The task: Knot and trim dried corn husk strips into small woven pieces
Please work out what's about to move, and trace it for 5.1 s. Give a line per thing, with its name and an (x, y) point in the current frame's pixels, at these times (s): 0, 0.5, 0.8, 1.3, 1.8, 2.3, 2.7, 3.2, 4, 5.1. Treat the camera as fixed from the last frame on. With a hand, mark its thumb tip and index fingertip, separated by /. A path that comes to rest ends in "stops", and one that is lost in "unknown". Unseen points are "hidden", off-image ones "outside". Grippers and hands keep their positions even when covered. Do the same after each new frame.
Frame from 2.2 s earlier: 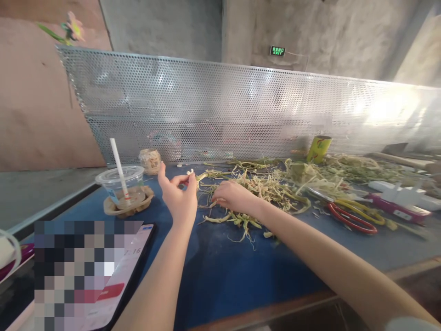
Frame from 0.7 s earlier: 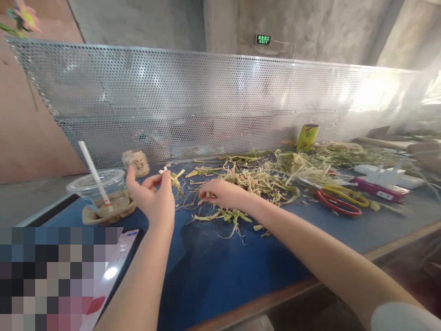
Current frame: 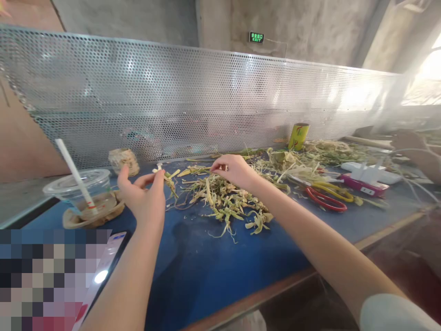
woven corn husk piece: (170, 181) (180, 181) (187, 182) (212, 185) (216, 187) (216, 189) (215, 187) (214, 188) hidden (212, 197)
thin corn husk strand: (210, 171) (240, 143) (220, 152) (215, 174) (215, 179) (214, 181) hidden hidden hidden hidden
right hand: (216, 170)/(212, 172) (238, 150)/(234, 148) (225, 158)/(222, 152) (223, 177)/(215, 176) (215, 185)/(210, 184) (214, 189)/(208, 188) (221, 179)/(215, 176) (213, 185)/(210, 177) (210, 187)/(207, 196) (217, 192)/(212, 195)

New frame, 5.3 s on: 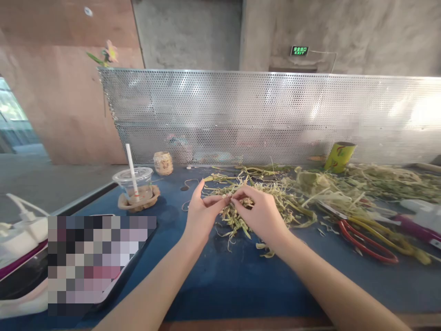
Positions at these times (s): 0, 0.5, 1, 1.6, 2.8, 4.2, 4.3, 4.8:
woven corn husk piece: (232, 206) (235, 204) (237, 201) (238, 203) (238, 219) stops
left hand: (230, 196)/(202, 180) (233, 196)/(208, 175) (233, 197)/(213, 185) (231, 195)/(213, 186) (229, 203)/(219, 200) (233, 203)/(218, 195) (234, 201)/(216, 192) (232, 199)/(214, 193)
right hand: (237, 200)/(235, 203) (242, 196)/(241, 183) (241, 195)/(240, 183) (242, 196)/(238, 195) (242, 200)/(238, 204) (241, 201)/(238, 204) (240, 198)/(240, 202) (242, 202)/(236, 203)

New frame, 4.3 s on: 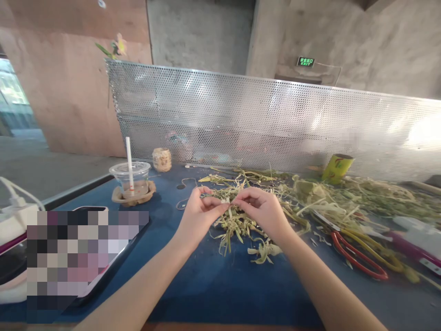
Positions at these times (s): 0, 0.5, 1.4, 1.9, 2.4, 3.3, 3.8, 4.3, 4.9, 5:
left hand: (229, 203)/(212, 193) (227, 201)/(210, 194) (230, 201)/(210, 196) (228, 199)/(207, 193) (229, 203)/(213, 195) (231, 201)/(210, 192) (231, 203)/(214, 196) (234, 204)/(217, 195) (231, 206)/(209, 168) (231, 208)/(212, 168)
right hand: (235, 201)/(235, 205) (237, 206)/(231, 206) (239, 202)/(231, 202) (236, 204)/(231, 202) (240, 202)/(235, 205) (240, 204)/(231, 204) (237, 207)/(231, 209) (242, 206)/(238, 212) stops

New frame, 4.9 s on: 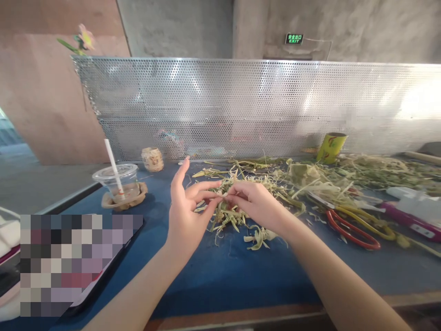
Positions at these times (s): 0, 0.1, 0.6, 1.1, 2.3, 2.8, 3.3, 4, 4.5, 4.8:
woven corn husk piece: (225, 210) (225, 212) (229, 221) (232, 226) (230, 215) (230, 213) (229, 211) (229, 209) (229, 203) (227, 203)
left hand: (219, 199)/(190, 162) (219, 201)/(193, 161) (224, 208)/(185, 160) (226, 216)/(233, 205) (220, 204)/(177, 159) (221, 203)/(180, 160) (219, 203)/(193, 165) (217, 202)/(204, 162) (217, 200)/(220, 192) (216, 200)/(216, 188)
right hand: (228, 198)/(229, 206) (228, 198)/(228, 206) (229, 205)/(230, 213) (231, 213)/(234, 217) (228, 204)/(224, 208) (229, 201)/(226, 207) (228, 199)/(225, 205) (232, 202)/(233, 204) (234, 195)/(229, 198) (228, 193)/(217, 189)

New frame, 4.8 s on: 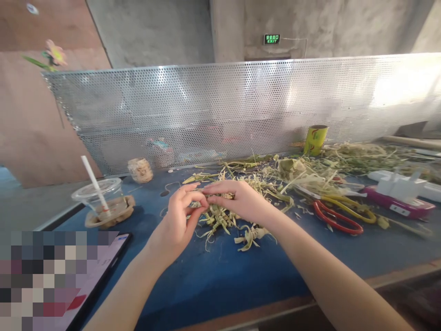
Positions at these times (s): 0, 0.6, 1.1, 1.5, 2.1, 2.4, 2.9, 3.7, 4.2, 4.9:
woven corn husk piece: (210, 209) (213, 213) (211, 211) (212, 213) (210, 216) (208, 216) (200, 214) (200, 210) (200, 206) (202, 202)
left hand: (200, 207)/(198, 195) (207, 208)/(208, 207) (204, 209)/(203, 197) (211, 208)/(172, 172) (204, 210)/(185, 174) (202, 211)/(182, 173) (193, 212)/(165, 176) (198, 205)/(165, 169) (197, 199)/(165, 168) (195, 196)/(167, 174)
right hand: (209, 199)/(199, 195) (212, 203)/(207, 203) (212, 199)/(215, 211) (212, 200)/(214, 211) (214, 211)/(209, 214) (214, 210)/(209, 212) (206, 212)/(206, 217) (209, 207)/(205, 211) (202, 201)/(201, 196) (200, 207)/(199, 201)

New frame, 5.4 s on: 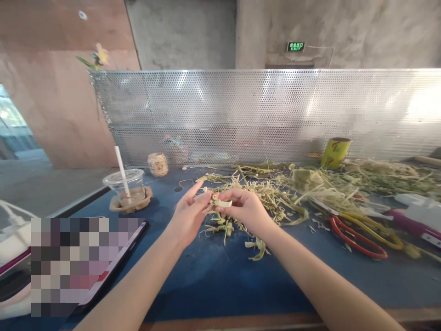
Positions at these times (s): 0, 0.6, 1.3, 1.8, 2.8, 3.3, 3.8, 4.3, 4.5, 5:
woven corn husk piece: (218, 202) (220, 199) (222, 205) (215, 213) (228, 240) (244, 256) (238, 247) (226, 238) (224, 242) (217, 235)
left hand: (211, 192)/(200, 179) (215, 196)/(197, 181) (219, 202)/(190, 171) (214, 198)/(189, 175) (215, 221)/(228, 210) (218, 237)/(240, 235) (226, 225)/(216, 189) (225, 214)/(203, 169) (224, 215)/(209, 175) (221, 213)/(202, 183)
right hand: (216, 210)/(219, 202) (229, 201)/(227, 203) (225, 198)/(224, 198) (221, 205)/(222, 207) (227, 212)/(229, 207) (234, 227)/(223, 207) (234, 222)/(224, 205) (228, 221)/(226, 210) (226, 223)/(225, 212) (222, 221)/(219, 215)

